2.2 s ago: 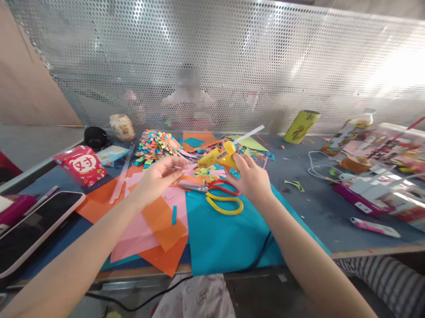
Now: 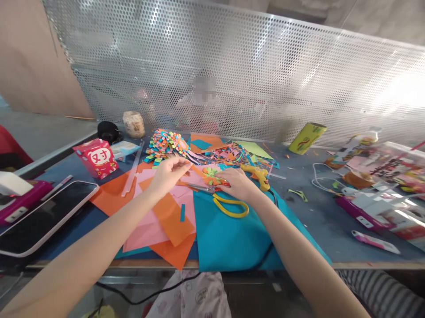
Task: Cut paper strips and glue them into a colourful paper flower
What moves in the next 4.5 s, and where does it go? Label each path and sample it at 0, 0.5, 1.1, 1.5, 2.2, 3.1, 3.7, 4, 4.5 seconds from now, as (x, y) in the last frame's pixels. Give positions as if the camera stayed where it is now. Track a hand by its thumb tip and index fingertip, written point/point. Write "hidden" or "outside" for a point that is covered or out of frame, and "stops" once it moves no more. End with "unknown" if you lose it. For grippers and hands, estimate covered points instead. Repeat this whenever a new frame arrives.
multicoloured paper flower: (212, 176) (221, 171) (223, 169) (216, 180) (210, 187) (214, 183) stops
orange paper strip: (194, 170) (190, 161) (184, 159) (185, 158) (193, 165) (189, 163) (191, 166) (192, 168) (194, 170)
left hand: (195, 165)/(192, 167) (188, 157)/(182, 158) (189, 161)/(183, 160) (191, 160)/(186, 158) (198, 168)/(192, 165) (195, 166)/(189, 161) (195, 168)/(191, 163) (198, 171)/(193, 166) (201, 173)/(194, 167)
right hand: (217, 185)/(214, 180) (232, 161)/(232, 166) (227, 171)/(229, 167) (222, 182)/(223, 173) (217, 190)/(218, 182) (222, 187)/(219, 174) (225, 187)/(221, 173) (225, 187)/(221, 177) (223, 187)/(218, 174)

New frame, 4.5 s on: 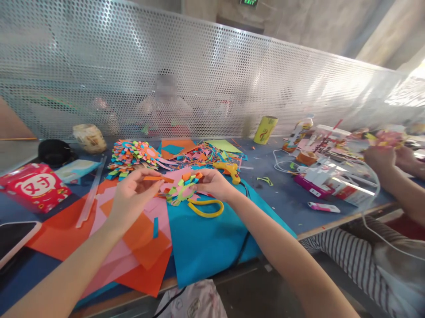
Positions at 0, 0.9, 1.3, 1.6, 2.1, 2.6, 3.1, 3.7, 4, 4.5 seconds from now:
multicoloured paper flower: (183, 188) (185, 188) (184, 190) (184, 189) (187, 187) (184, 191) (183, 191) (184, 190) (185, 186) (192, 172)
orange paper strip: (157, 178) (165, 213) (159, 200) (157, 199) (163, 203) (159, 181) (160, 184) (161, 184) (161, 178) hidden
left hand: (164, 180)/(158, 175) (166, 204)/(178, 206) (164, 194)/(170, 190) (157, 195)/(164, 190) (166, 198)/(171, 195) (164, 181)/(158, 180) (169, 187)/(161, 182) (169, 188)/(164, 182) (163, 183)/(159, 175) (147, 170)/(141, 160)
right hand: (190, 190)/(186, 178) (196, 189)/(191, 192) (197, 188)/(189, 187) (197, 189)/(190, 192) (199, 183)/(194, 182) (191, 191)/(191, 185) (191, 192)/(189, 181) (190, 190)/(189, 180) (192, 188)/(192, 179) (204, 180)/(195, 176)

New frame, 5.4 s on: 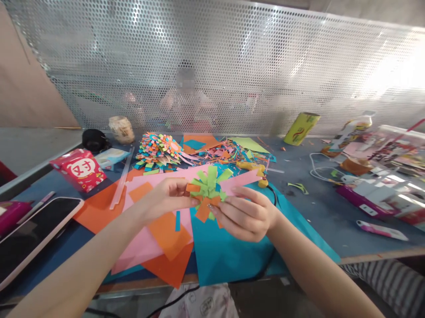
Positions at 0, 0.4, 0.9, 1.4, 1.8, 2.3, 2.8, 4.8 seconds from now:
yellow hot glue gun: (254, 169) (254, 169) (254, 169) (254, 169) (253, 168) (261, 153) (265, 154) (294, 133)
multicoloured paper flower: (208, 192) (208, 190) (206, 187) (205, 186) (194, 169) (197, 180) (197, 198) (197, 198)
left hand: (202, 204)/(206, 199) (200, 199)/(202, 196) (198, 189)/(197, 192) (196, 186)/(191, 186) (184, 177)/(182, 177) (193, 183)/(188, 182) (191, 185)/(189, 177) unknown
right hand: (219, 217)/(214, 216) (216, 214)/(214, 214) (219, 210)/(214, 211) (229, 184)/(225, 181) (246, 174)/(261, 173) (258, 161)/(269, 160) (258, 162)/(272, 158) (276, 149)/(295, 144)

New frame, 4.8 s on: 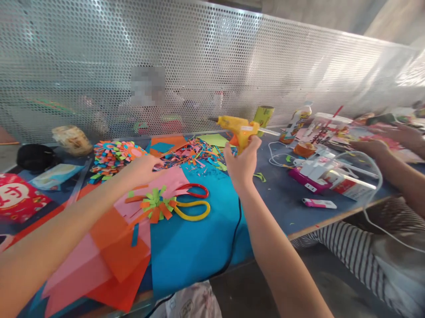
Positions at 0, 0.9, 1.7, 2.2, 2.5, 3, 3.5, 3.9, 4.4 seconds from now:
yellow hot glue gun: (239, 128) (205, 148) (170, 171) (168, 172) (166, 172) (160, 175) (160, 172) (170, 163) (201, 173)
multicoloured paper flower: (158, 204) (153, 196) (130, 181) (131, 180) (130, 180) (129, 179) (132, 180) (130, 181) (142, 184)
right hand: (227, 145)/(243, 138) (201, 168)/(214, 147) (184, 181)/(184, 173) (185, 181)/(180, 173) (185, 181)/(179, 174) (186, 181)/(176, 175) (186, 179)/(176, 173) (188, 176)/(186, 165) (197, 178)/(204, 164)

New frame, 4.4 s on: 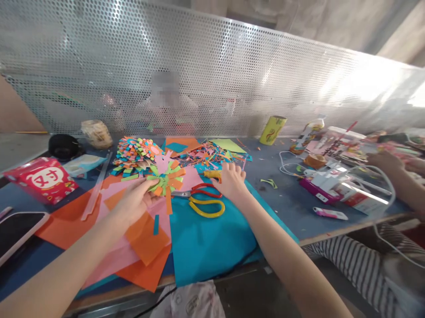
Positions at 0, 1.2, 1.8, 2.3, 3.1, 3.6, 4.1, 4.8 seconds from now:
multicoloured paper flower: (166, 178) (178, 187) (184, 191) (184, 191) (183, 192) (180, 191) (176, 205) (178, 201)
left hand: (161, 181)/(157, 180) (168, 197)/(175, 176) (173, 205)/(182, 196) (172, 207)/(184, 199) (175, 204)/(178, 196) (170, 199)/(173, 195) (162, 185)/(160, 170) (167, 191)/(169, 180)
right hand: (212, 179)/(219, 166) (192, 189)/(192, 189) (203, 191)/(192, 193) (202, 190)/(194, 191) (201, 192)/(195, 193) (201, 191)/(194, 190) (188, 202)/(189, 200) (191, 199)/(191, 197)

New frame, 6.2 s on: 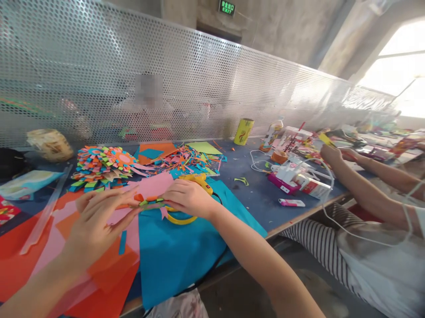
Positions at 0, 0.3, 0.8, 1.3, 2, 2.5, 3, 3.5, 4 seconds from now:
multicoloured paper flower: (150, 203) (150, 203) (151, 199) (152, 202) (169, 173) (152, 192) (145, 204) (147, 205) (149, 206)
right hand: (163, 203)/(159, 200) (164, 203)/(159, 199) (167, 198)/(161, 194) (164, 203)/(160, 199) (177, 177)/(175, 178) (171, 191)/(170, 190) (167, 204)/(159, 201) (170, 204)/(160, 203) (168, 208)/(163, 207)

